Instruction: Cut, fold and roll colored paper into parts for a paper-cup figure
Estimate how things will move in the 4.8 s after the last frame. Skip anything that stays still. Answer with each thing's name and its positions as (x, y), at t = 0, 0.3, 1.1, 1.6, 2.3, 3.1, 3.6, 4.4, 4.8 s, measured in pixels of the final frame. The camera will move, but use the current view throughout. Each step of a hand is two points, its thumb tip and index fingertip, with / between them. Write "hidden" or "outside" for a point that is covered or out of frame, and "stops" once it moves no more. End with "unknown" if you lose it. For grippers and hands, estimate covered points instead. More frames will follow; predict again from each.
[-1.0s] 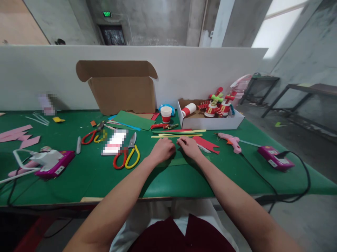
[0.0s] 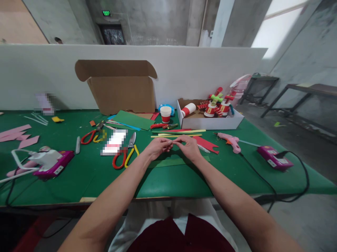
green paper strip: (175, 162) (175, 162) (175, 162) (175, 162) (175, 162) (175, 162) (175, 162) (175, 157) (178, 155)
left hand: (175, 142)/(174, 144) (175, 141)/(174, 143) (172, 138)/(172, 136) (171, 137)/(171, 137) (164, 135)/(166, 134) (182, 151)/(180, 154) (163, 163)/(160, 171) (167, 161)/(166, 161) (171, 149)/(174, 149)
right hand: (173, 141)/(173, 144) (176, 139)/(175, 141) (176, 139)/(174, 140) (175, 141)/(171, 140) (190, 130)/(187, 130) (186, 134)/(183, 134) (185, 135)/(181, 136) (178, 161)/(177, 155) (183, 149)/(184, 148)

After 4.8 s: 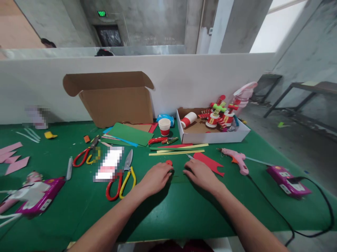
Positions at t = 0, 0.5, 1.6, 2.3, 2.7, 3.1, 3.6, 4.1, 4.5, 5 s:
green paper strip: (177, 179) (172, 179) (174, 185) (174, 183) (174, 184) (174, 186) (174, 185) (174, 183) (173, 185) (172, 186)
left hand: (170, 173)/(173, 171) (154, 178)/(158, 178) (163, 190)/(164, 193) (166, 183)/(164, 187) (167, 183)/(166, 187) (166, 185)/(164, 190) (168, 183)/(167, 187) (168, 182)/(166, 184) (167, 184)/(165, 186) (167, 184)/(164, 189)
right hand: (183, 171)/(184, 169) (183, 182)/(180, 174) (177, 189)/(179, 188) (177, 182)/(180, 184) (177, 183)/(180, 184) (176, 186)/(179, 187) (176, 183)/(178, 185) (177, 181)/(179, 182) (176, 183)/(178, 184) (176, 184)/(178, 185)

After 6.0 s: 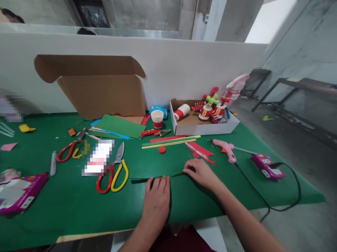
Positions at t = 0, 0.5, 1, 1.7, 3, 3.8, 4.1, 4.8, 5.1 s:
green paper strip: (172, 176) (171, 176) (171, 176) (163, 179) hidden (194, 173) stops
red utility knife: (150, 132) (150, 132) (150, 132) (150, 132) (152, 132) (137, 161) (139, 168) stops
left hand: (163, 187)/(170, 178) (165, 188)/(174, 175) (164, 186)/(173, 175) (147, 180)/(151, 176) (148, 136)/(151, 136) (125, 163)/(134, 156) (125, 172)/(134, 165) stops
right hand: (183, 170)/(185, 173) (189, 169)/(194, 173) (192, 170)/(195, 173) (171, 178)/(167, 175) unknown

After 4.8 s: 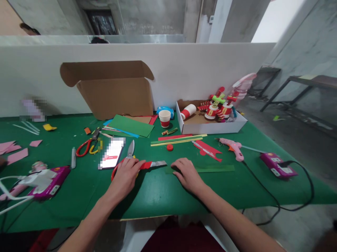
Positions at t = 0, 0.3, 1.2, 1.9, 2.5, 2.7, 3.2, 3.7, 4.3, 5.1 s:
red utility knife: (148, 165) (148, 166) (145, 165) (151, 170) (154, 176) (159, 173) (156, 172) (158, 173) (158, 175) (159, 176)
left hand: (137, 167)/(145, 162) (136, 168)/(145, 162) (133, 169)/(142, 162) (135, 175)/(149, 166) (145, 177)/(156, 172) (151, 174)/(160, 168) (149, 173)/(158, 167) (151, 175)/(160, 169) (150, 177)/(160, 170) (148, 181)/(160, 172)
right hand: (175, 172)/(170, 168) (174, 172)/(170, 168) (174, 172)/(170, 164) (174, 172)/(172, 170) (178, 171)/(170, 171) (180, 169)/(174, 169) stops

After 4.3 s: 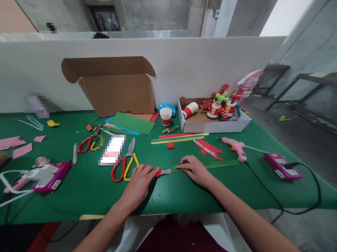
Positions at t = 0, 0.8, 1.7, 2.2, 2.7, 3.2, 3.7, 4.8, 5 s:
green paper strip: (205, 165) (205, 165) (207, 168) (206, 168) (207, 168) (204, 168) (205, 170) (198, 174) (200, 174)
right hand: (181, 168)/(174, 167) (181, 168)/(174, 168) (179, 168)/(172, 168) (180, 168)/(172, 168) (181, 167)/(172, 168) (177, 166)/(170, 164) (178, 182)/(171, 164) (184, 171)/(173, 164) (184, 170)/(173, 165)

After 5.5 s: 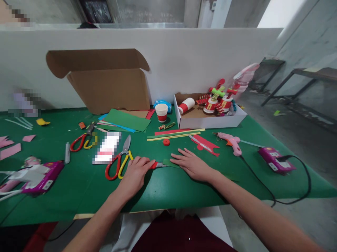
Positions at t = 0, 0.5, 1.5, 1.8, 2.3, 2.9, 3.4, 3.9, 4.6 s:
red utility knife: (154, 165) (154, 166) (158, 168) (160, 167) (164, 168) (168, 169) (159, 164) stops
left hand: (143, 168)/(155, 162) (145, 168)/(156, 163) (147, 170)/(159, 163) (149, 171)/(161, 163) (152, 172)/(164, 165) (156, 172)/(167, 165) (147, 169)/(159, 161) stops
right hand: (180, 166)/(169, 161) (181, 166)/(169, 161) (188, 165)/(177, 163) (189, 165)/(177, 163) unknown

